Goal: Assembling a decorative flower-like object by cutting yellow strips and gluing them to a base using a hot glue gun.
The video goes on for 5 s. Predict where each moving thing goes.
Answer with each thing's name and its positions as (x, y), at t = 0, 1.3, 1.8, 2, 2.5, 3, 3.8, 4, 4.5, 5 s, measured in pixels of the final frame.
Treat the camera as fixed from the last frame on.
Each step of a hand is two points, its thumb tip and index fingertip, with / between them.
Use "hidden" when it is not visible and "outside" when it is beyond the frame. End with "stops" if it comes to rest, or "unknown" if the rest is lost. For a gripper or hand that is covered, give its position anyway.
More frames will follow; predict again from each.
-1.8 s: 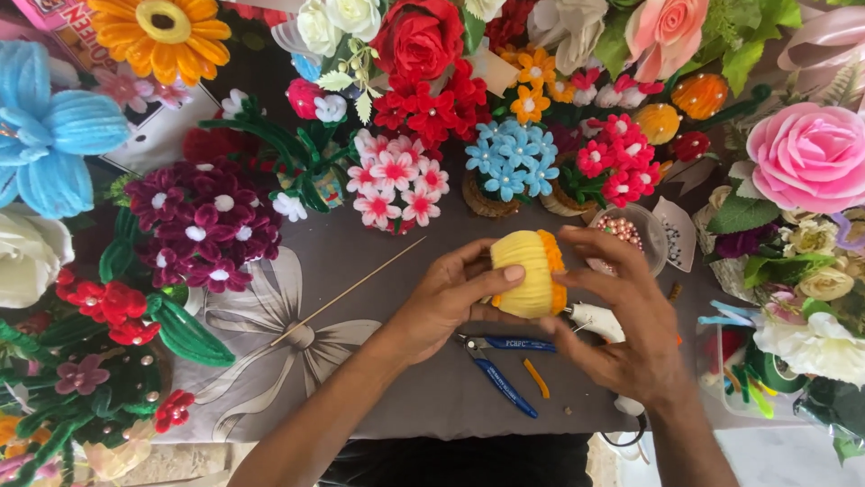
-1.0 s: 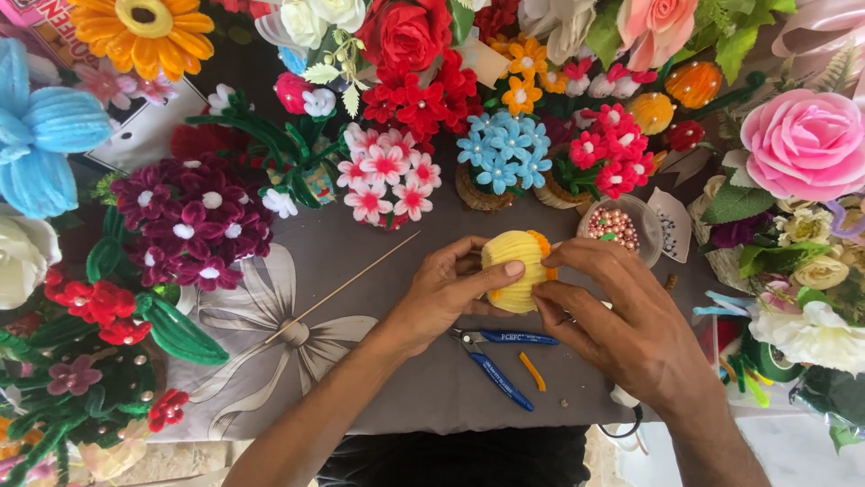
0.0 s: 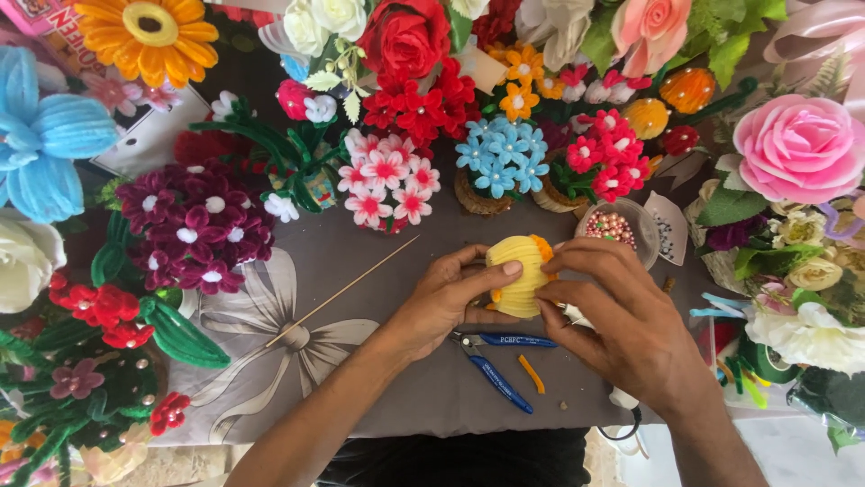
yellow pipe-cleaner pot with orange rim: (519, 276) (531, 278) (543, 274) (541, 275) (548, 286) (548, 293) (542, 291) (542, 290) (538, 289) (479, 291)
left hand: (516, 266)/(517, 271) (502, 258)/(535, 265) (491, 276)/(506, 286) (492, 280)/(507, 285) (501, 298)/(512, 295) (504, 300)/(513, 302) (498, 299)/(503, 296) (498, 299)/(504, 296) (495, 300)/(499, 296) (402, 304)/(417, 284)
right hand: (537, 310)/(547, 299) (535, 327)/(542, 226) (540, 314)/(552, 222) (539, 316)/(552, 223) (524, 312)/(545, 241) (523, 317)/(541, 256) (512, 317)/(525, 258) (512, 315)/(524, 255) (509, 316)/(520, 257) (465, 333)/(462, 257)

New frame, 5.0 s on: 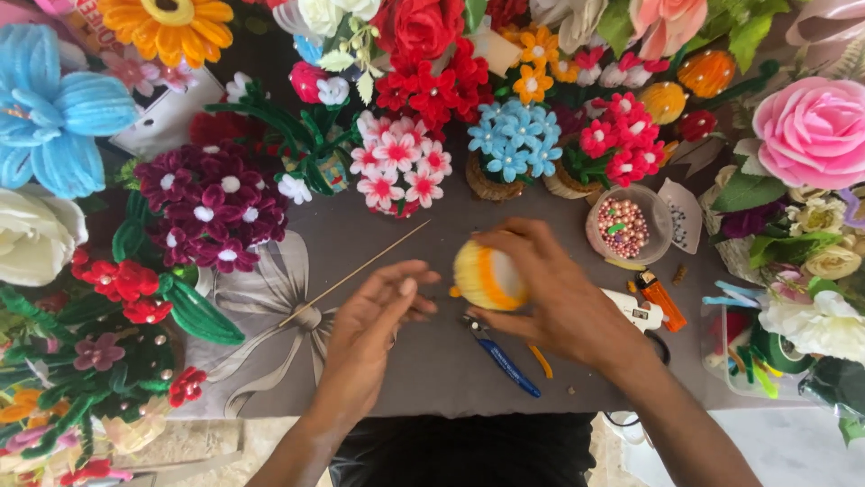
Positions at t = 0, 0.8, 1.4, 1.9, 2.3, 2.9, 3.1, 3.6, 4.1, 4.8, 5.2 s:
yellow pipe-cleaner pot with orange rim: (489, 275) (446, 264) stops
small orange pipe-cleaner piece: hidden hidden hidden (543, 304) (536, 300) (533, 302) (532, 299) (547, 277) (550, 265) stops
white hot glue gun: (635, 313) (635, 313) (635, 313) (635, 313) (635, 313) (653, 314) (658, 321) (699, 319) (661, 321) (636, 327) (634, 324)
left hand: (413, 286)/(427, 267) (426, 305)/(415, 282) (482, 320)/(475, 301) (539, 316)/(538, 308) (531, 306)/(532, 309) (529, 306)/(529, 314) (529, 303)/(531, 314) (541, 284)/(541, 289) (544, 274)/(548, 279) stops
right hand: (475, 317)/(473, 240) (501, 300)/(500, 289) (517, 289)/(513, 284) (548, 301)/(545, 306) (592, 334)/(603, 321) (624, 359)/(641, 339) (628, 368)/(649, 345) (628, 357)/(616, 337) (610, 360)/(605, 333) (599, 366)/(621, 344) (598, 362)/(622, 344)

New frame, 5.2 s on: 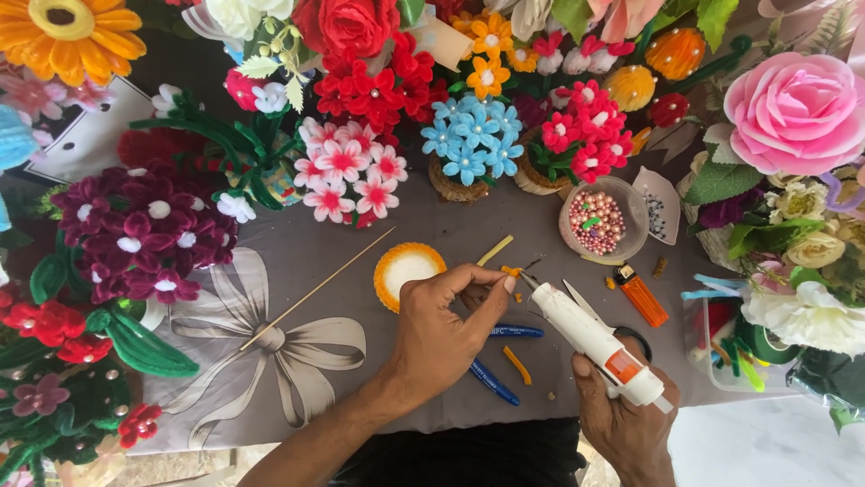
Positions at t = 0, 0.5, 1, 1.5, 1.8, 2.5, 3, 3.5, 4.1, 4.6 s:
small orange pipe-cleaner piece: (512, 272) (513, 271) (513, 272) (514, 271) (513, 272) (478, 273) (434, 295) (430, 306) (406, 315) (364, 347)
white hot glue gun: (596, 345) (597, 346) (597, 348) (601, 346) (602, 346) (605, 300) (583, 298) (566, 298) (561, 312) (564, 320)
left hand: (510, 284)/(511, 287) (509, 282)/(512, 287) (509, 281)/(512, 286) (509, 281)/(513, 288) (509, 281)/(512, 291) (470, 281)/(477, 283) (424, 301)/(435, 301) (419, 314)/(427, 315) (395, 321)/(407, 320) (355, 348)/(365, 357)
right hand: (579, 366)/(603, 344) (578, 367)/(606, 343) (578, 370)/(607, 344) (583, 365)/(608, 343) (583, 365)/(609, 342) (606, 312)/(591, 356) (576, 310)/(583, 344) (570, 296)/(592, 355) (575, 303)/(622, 332) (443, 324)/(366, 265)

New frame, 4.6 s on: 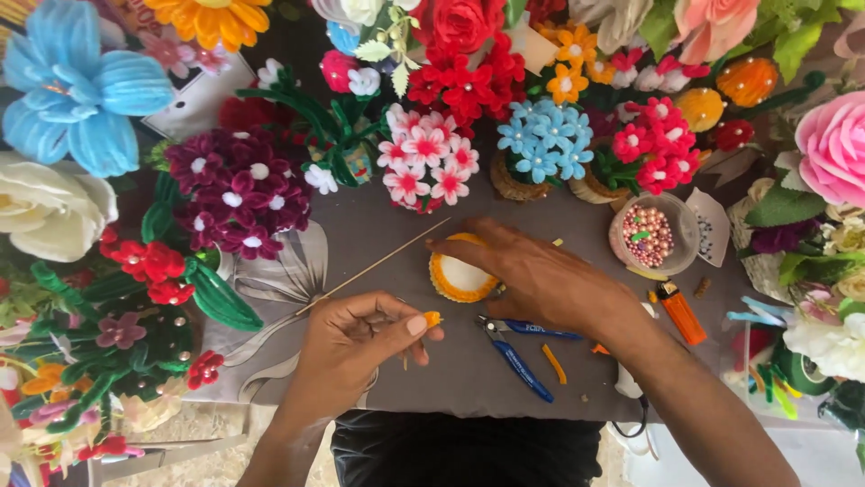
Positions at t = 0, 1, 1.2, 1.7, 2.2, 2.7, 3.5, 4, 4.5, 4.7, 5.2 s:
yellow pipe-cleaner pot with orange rim: (464, 269) (627, 268) (617, 272) (597, 266) (592, 265) (591, 266) (595, 267) (599, 267) (608, 265) stops
small orange pipe-cleaner piece: (431, 319) (563, 265) (553, 260) (544, 256) (543, 258) (541, 262) (547, 264) (545, 269) (553, 263) stops
left hand: (425, 319)/(430, 329) (557, 273)/(555, 273) (548, 265)/(549, 268) (538, 262)/(541, 266) (539, 265)/(540, 270) (539, 271)/(539, 276) (544, 265)/(542, 275) (544, 251)/(538, 270) (544, 255)/(558, 252) (546, 258)/(559, 255) (548, 266)/(559, 258)
right hand: (494, 312)/(429, 247) (591, 310)/(670, 231) (588, 310)/(657, 237) (567, 299)/(637, 230) (565, 300)/(631, 227) (564, 300)/(627, 228) (565, 298)/(628, 229) (569, 299)/(637, 231) (577, 296)/(650, 234) stops

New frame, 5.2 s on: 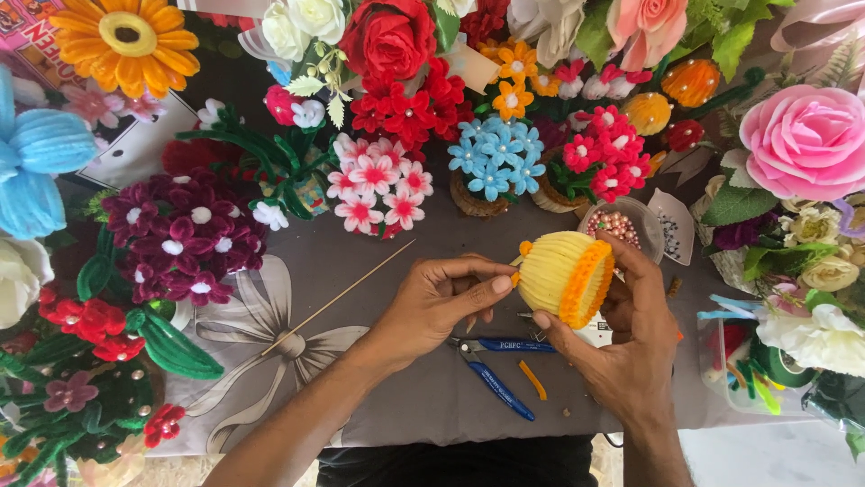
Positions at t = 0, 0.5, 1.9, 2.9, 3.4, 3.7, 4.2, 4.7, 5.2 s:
left hand: (507, 285)/(520, 275) (508, 287)/(521, 276) (509, 287)/(521, 288) (508, 289)/(519, 288) (508, 288)/(519, 290) (506, 289)/(519, 290) (506, 290)/(518, 289) (506, 289)/(523, 291) (499, 270)/(521, 275)
right hand: (540, 312)/(604, 241) (536, 311)/(598, 246) (533, 312)/(574, 248) stops

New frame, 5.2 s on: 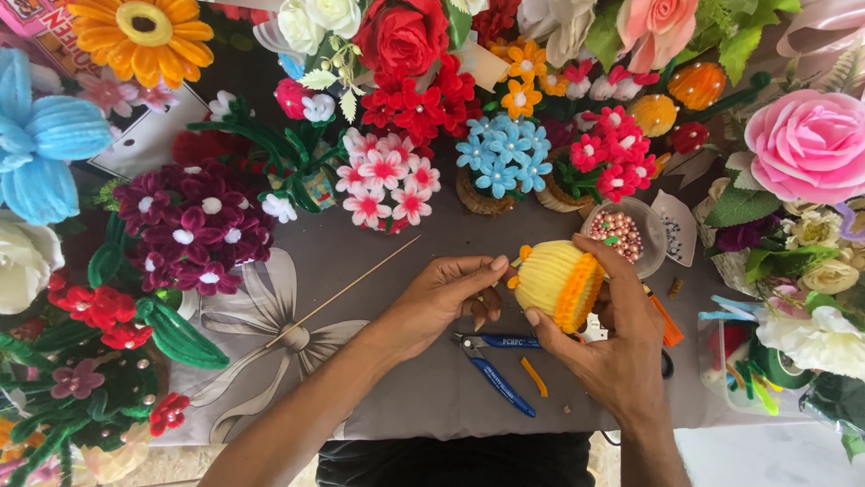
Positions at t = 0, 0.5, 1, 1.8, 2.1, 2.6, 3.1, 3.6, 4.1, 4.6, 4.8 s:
yellow pipe-cleaner pot with orange rim: (558, 284) (551, 292) (567, 284) (560, 285) (559, 285) (560, 287) (562, 288) (554, 298) (558, 317) (534, 314) (525, 309)
small orange pipe-cleaner piece: (512, 283) (504, 292) (515, 283) (510, 286) (509, 287) (510, 288) (511, 289) (506, 306) (532, 359) (520, 366) (512, 360)
left hand: (505, 267)/(526, 272) (506, 264)/(527, 276) (504, 267)/(522, 265) (507, 276)/(521, 256) (508, 280)/(523, 255) (507, 278)/(526, 252) (509, 277)/(528, 252) (506, 264)/(528, 257) (503, 279)/(508, 250) (494, 278)/(502, 249) (493, 282)/(498, 257)
right hand: (535, 310)/(577, 242) (526, 321)/(569, 251) (534, 315)/(595, 230) (531, 314)/(581, 239) (531, 317)/(581, 238) (532, 321)/(584, 237) (536, 319)/(589, 239) (533, 332)/(581, 242) (563, 364)/(555, 256) (556, 359)/(521, 256) (546, 349)/(510, 251)

